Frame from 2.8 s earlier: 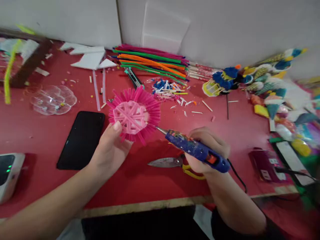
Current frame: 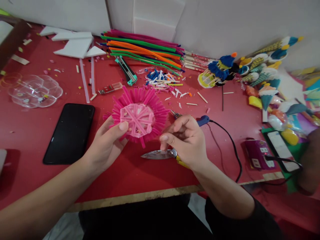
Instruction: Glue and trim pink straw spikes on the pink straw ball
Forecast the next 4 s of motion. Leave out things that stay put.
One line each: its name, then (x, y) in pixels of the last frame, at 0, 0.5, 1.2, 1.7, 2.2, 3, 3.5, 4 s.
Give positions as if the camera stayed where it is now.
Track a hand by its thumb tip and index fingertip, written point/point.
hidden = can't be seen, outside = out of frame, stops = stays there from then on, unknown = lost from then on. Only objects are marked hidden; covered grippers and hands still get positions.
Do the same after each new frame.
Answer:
pink spiked straw craft: (139, 116) (140, 117) (140, 117) (139, 116) (144, 119) (145, 117) (154, 110) (142, 119)
right hand: (158, 136)/(177, 131) (158, 136)/(177, 136) (156, 136)/(175, 136) (161, 134)/(166, 134) (155, 137)/(157, 137) (156, 134)/(163, 121) (155, 132)/(165, 125) (165, 135)/(167, 129)

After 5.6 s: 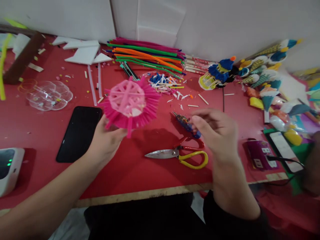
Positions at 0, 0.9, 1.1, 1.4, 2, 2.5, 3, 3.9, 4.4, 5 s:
pink spiked straw craft: (129, 103) (116, 101) (121, 104) (120, 102) (130, 108) (131, 107) (135, 108) (138, 112) stops
blue hot glue gun: (187, 125) (212, 131) (223, 138) stops
left hand: (136, 126)/(121, 112) (126, 121)/(114, 124) (130, 127)/(117, 130) (132, 122)/(123, 122) (134, 124)/(125, 127) (136, 122)/(127, 124) (141, 130)/(132, 112) (140, 134)/(129, 116) (142, 135)/(131, 118) (141, 132)/(127, 117)
right hand: (192, 119)/(189, 119) (229, 130)/(220, 124) (204, 126)/(202, 110) (141, 136)/(141, 138) (162, 117)/(154, 120) (178, 106)/(171, 113) (174, 114)/(172, 110) (166, 121)/(162, 120) (165, 121)/(159, 122) (179, 117)/(176, 119)

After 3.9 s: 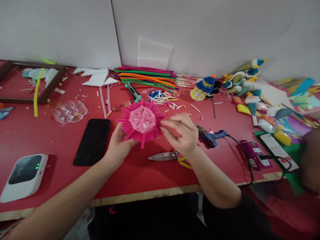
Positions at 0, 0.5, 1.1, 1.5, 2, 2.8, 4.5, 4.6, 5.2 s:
pink spiked straw craft: (142, 121) (143, 122) (142, 121) (133, 117) (141, 126) (135, 129) (119, 124) (121, 125) (134, 128)
left hand: (144, 138)/(135, 124) (145, 139)/(137, 126) (145, 137)/(133, 125) (144, 131)/(137, 125) (148, 143)/(137, 133) unknown
right hand: (163, 126)/(160, 125) (163, 126)/(159, 127) (172, 122)/(171, 124) (161, 122)/(161, 122) (151, 132)/(155, 138) (149, 147)/(150, 149) (136, 114)/(135, 113) (132, 113)/(131, 112) (121, 107)/(122, 111)

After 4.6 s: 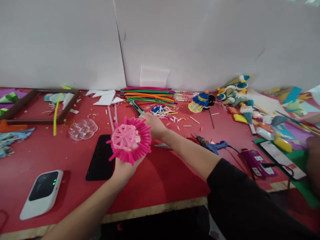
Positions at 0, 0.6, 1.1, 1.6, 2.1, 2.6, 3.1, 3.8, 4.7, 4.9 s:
pink spiked straw craft: (130, 139) (142, 141) (148, 145) (146, 142) (143, 141) (143, 139) (144, 139) (146, 141) (149, 144) (149, 144)
red lighter: hidden hidden (162, 120) (182, 133) (180, 139) (172, 143) (173, 144) (174, 145) (175, 149) (174, 149)
left hand: (142, 147)/(132, 137) (141, 141)/(139, 135) (129, 144)/(146, 141) (138, 140)/(140, 139) (142, 140)/(139, 140) (139, 139)/(138, 139) (138, 137)/(139, 137) (142, 140)/(139, 139) (146, 142)/(143, 140) (147, 142)/(143, 141)
right hand: (139, 127)/(137, 126) (128, 122)/(129, 126) (158, 125)/(157, 125) (172, 135)/(171, 132) (170, 140)/(168, 139) (168, 148)/(163, 142) unknown

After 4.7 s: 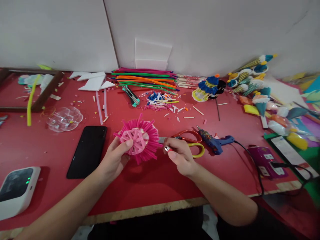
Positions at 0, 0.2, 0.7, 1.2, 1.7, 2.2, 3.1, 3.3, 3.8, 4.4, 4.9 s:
red lighter: (170, 149) (169, 148) (165, 147) (166, 144) (166, 142) (173, 135) (173, 139) (171, 138) (173, 143) (172, 141) (170, 145)
right hand: (166, 152)/(167, 156) (163, 151)/(167, 155) (159, 149)/(165, 151) unknown

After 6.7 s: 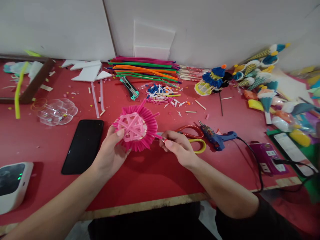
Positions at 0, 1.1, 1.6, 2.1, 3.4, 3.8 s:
pink spiked straw craft: (137, 127) (137, 128) (137, 128) (138, 128) (141, 132) (140, 133)
red lighter: (166, 140) (166, 143) (167, 140) (173, 127) (168, 129) (168, 128)
right hand: (163, 142)/(164, 148) (162, 147)/(163, 148) (161, 146)/(162, 147) (165, 130)/(167, 133) (168, 124)/(164, 132) (159, 138)/(163, 135)

